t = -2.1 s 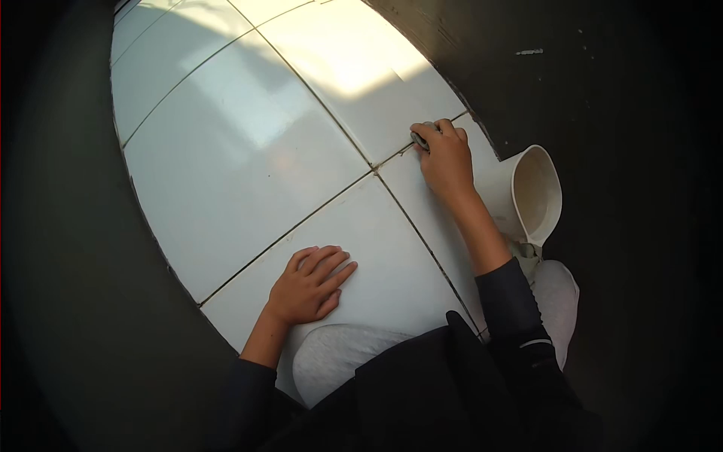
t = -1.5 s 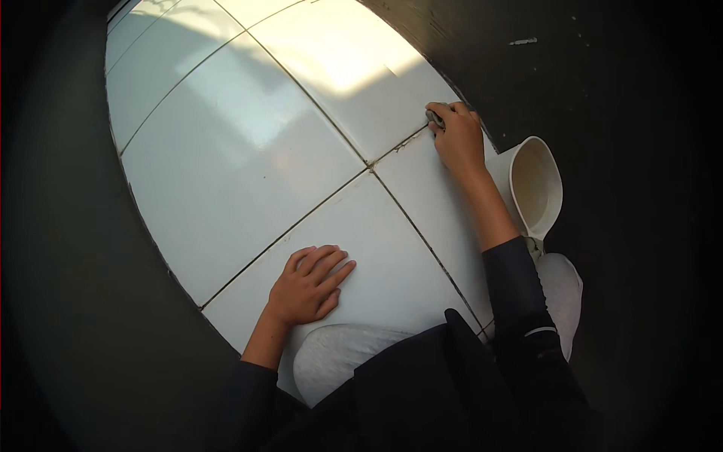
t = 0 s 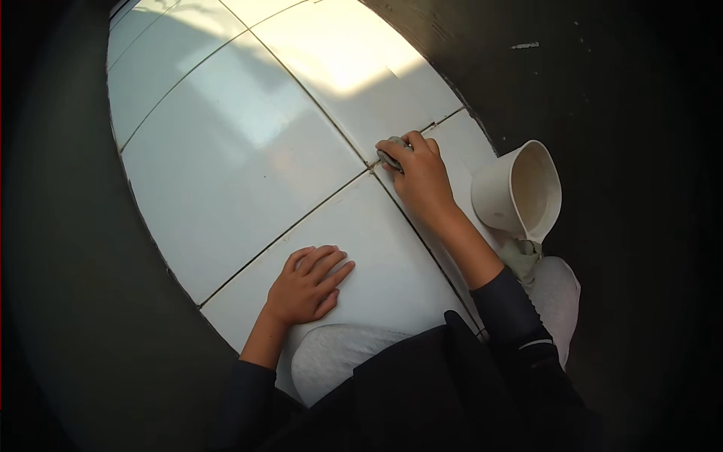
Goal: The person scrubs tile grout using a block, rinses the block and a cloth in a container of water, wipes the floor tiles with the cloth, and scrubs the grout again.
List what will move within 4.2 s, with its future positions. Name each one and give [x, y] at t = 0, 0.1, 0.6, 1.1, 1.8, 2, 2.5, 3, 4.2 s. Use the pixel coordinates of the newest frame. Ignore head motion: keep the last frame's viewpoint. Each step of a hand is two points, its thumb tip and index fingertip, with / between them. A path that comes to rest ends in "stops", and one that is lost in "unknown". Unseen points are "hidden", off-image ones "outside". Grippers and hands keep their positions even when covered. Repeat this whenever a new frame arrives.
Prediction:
small scrubbing block wrapped in grey-green cloth: [391, 154] [421, 131] [438, 118] [427, 130] [402, 145] [421, 130] [392, 149] [429, 123] [444, 214]
right hand: [396, 160]/[386, 144] [416, 143]/[407, 126] [435, 128]/[428, 110] [433, 135]/[424, 118] [412, 151]/[399, 136] [418, 142]/[408, 127] [392, 162]/[380, 149] [428, 132]/[422, 115] [459, 203]/[443, 179]

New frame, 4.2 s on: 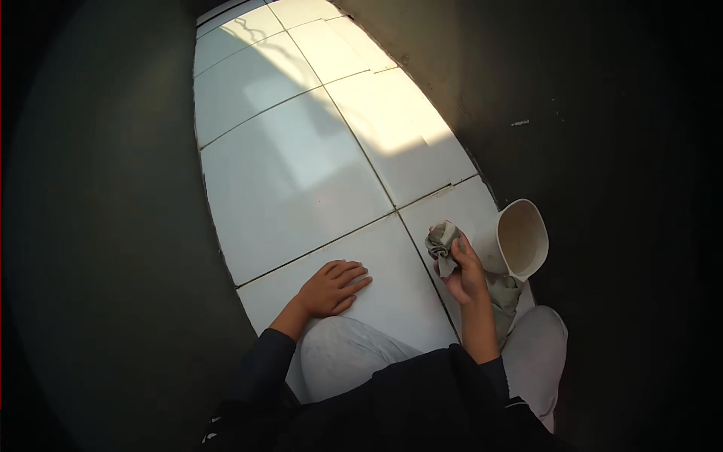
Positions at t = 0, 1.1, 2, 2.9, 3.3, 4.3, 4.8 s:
small scrubbing block wrapped in grey-green cloth: [443, 245] [530, 300] [522, 245] [523, 238] [514, 240] [514, 250] [525, 251]
left hand: [353, 296]/[370, 279] [440, 288]/[435, 280] [441, 290]/[435, 284] [443, 290]/[438, 285] [444, 290]/[439, 285] [467, 296]/[470, 285] [511, 249]/[510, 246]
right hand: [454, 237]/[446, 221] [549, 294]/[538, 273] [522, 241]/[527, 227] [521, 234]/[526, 226] [507, 243]/[520, 228] [511, 253]/[516, 233] [524, 259]/[531, 240]

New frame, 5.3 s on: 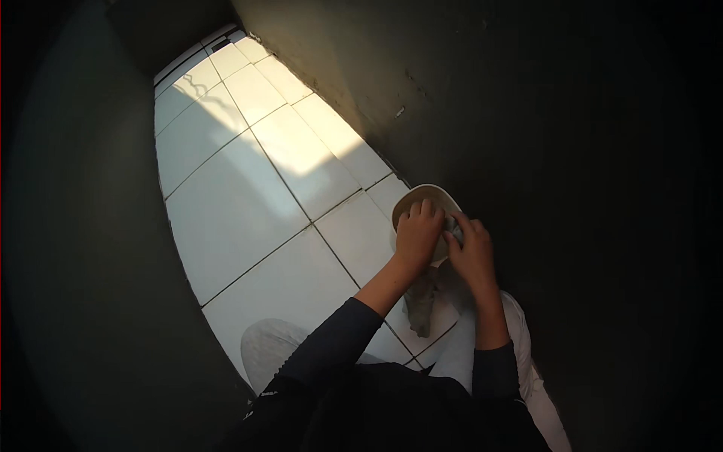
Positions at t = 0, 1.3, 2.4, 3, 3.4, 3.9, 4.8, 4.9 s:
small scrubbing block wrapped in grey-green cloth: [451, 229] [314, 227] [320, 219] [304, 213] [309, 222] [307, 222] [305, 195] [307, 198]
left hand: [432, 228]/[434, 216] [286, 278]/[284, 285] [324, 248]/[323, 260] [324, 252]/[315, 264] [322, 256]/[315, 267] [320, 252]/[314, 266] [315, 246]/[306, 260] [315, 247]/[307, 260]
right hand: [446, 235]/[452, 213] [307, 237]/[316, 217] [317, 218]/[322, 206] [305, 219]/[297, 202] [311, 226]/[302, 208] [310, 226]/[297, 210] [301, 190]/[304, 182] [302, 191]/[306, 185]

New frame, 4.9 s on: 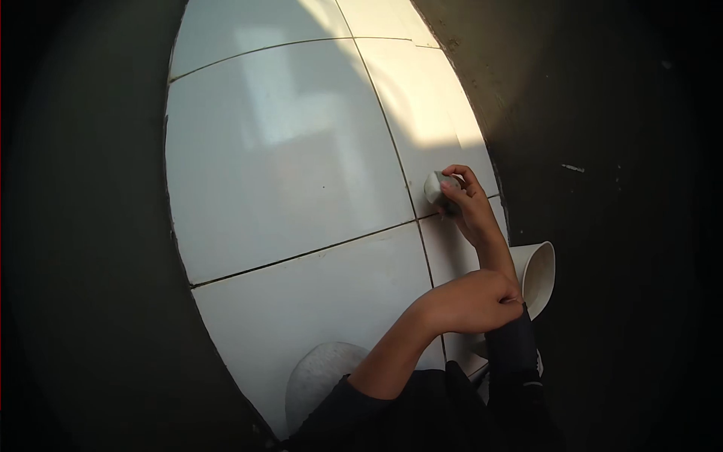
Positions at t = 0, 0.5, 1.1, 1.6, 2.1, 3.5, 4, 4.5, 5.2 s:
small scrubbing block wrapped in grey-green cloth: [442, 191] [412, 180] [408, 163] [407, 160] [409, 163] [408, 161] [413, 175] [417, 189] [400, 136]
left hand: [514, 307]/[488, 316] [505, 305]/[485, 317] [431, 283]/[416, 294] [436, 285]/[422, 294] [436, 283]/[423, 291] [436, 286]/[425, 294] [437, 287]/[425, 294] [434, 287]/[424, 295] [429, 288]/[422, 294]
right hand: [444, 181]/[443, 171] [404, 187]/[411, 161] [401, 176]/[406, 152] [401, 178]/[404, 153] [402, 181]/[404, 155] [399, 172]/[399, 147] [403, 186]/[403, 160] [406, 197]/[406, 172] [393, 154]/[392, 130]

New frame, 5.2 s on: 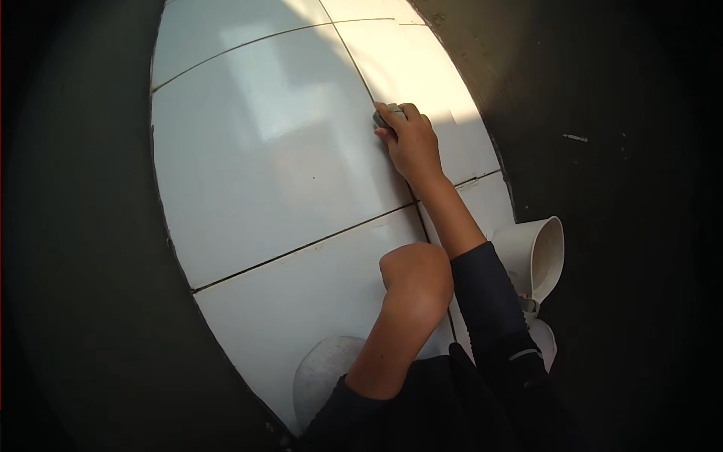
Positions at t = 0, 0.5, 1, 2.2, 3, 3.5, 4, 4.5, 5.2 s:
small scrubbing block wrapped in grey-green cloth: [389, 116] [395, 134] [408, 164] [388, 118] [411, 170] [401, 147] [393, 131] [386, 114] [408, 165]
right hand: [384, 137]/[380, 112] [389, 150]/[385, 125] [401, 175]/[397, 150] [385, 137]/[381, 113] [402, 179]/[397, 156] [397, 163]/[389, 138] [392, 150]/[383, 125] [384, 131]/[377, 107] [402, 178]/[395, 153]

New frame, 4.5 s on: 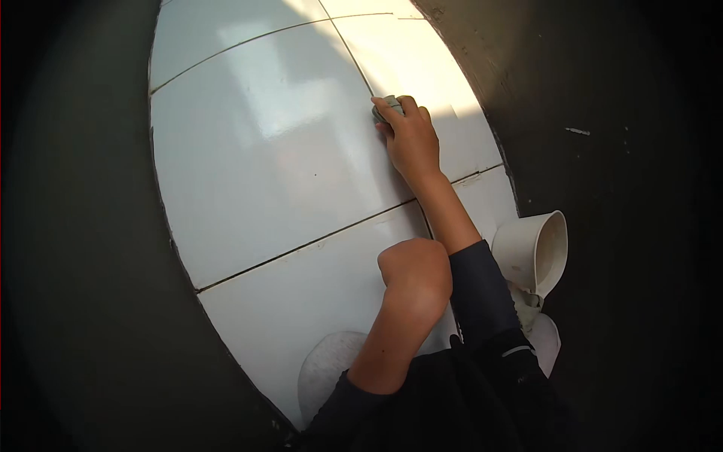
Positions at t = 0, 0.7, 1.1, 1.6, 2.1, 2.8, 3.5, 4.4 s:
small scrubbing block wrapped in grey-green cloth: [386, 110] [410, 161] [388, 110] [389, 113] [439, 235] [430, 208] [441, 241] [433, 214]
left hand: [428, 269]/[423, 276] [430, 270]/[424, 278] [428, 270]/[421, 278] [430, 270]/[419, 280] [419, 273]/[418, 280] [394, 272]/[377, 286] [406, 281]/[388, 295] [406, 284]/[391, 297]
right hand: [386, 126]/[378, 103] [404, 174]/[397, 149] [387, 131]/[379, 106] [386, 130]/[378, 107] [431, 244]/[426, 219] [425, 228]/[421, 203] [432, 256]/[429, 230] [426, 233]/[421, 209]

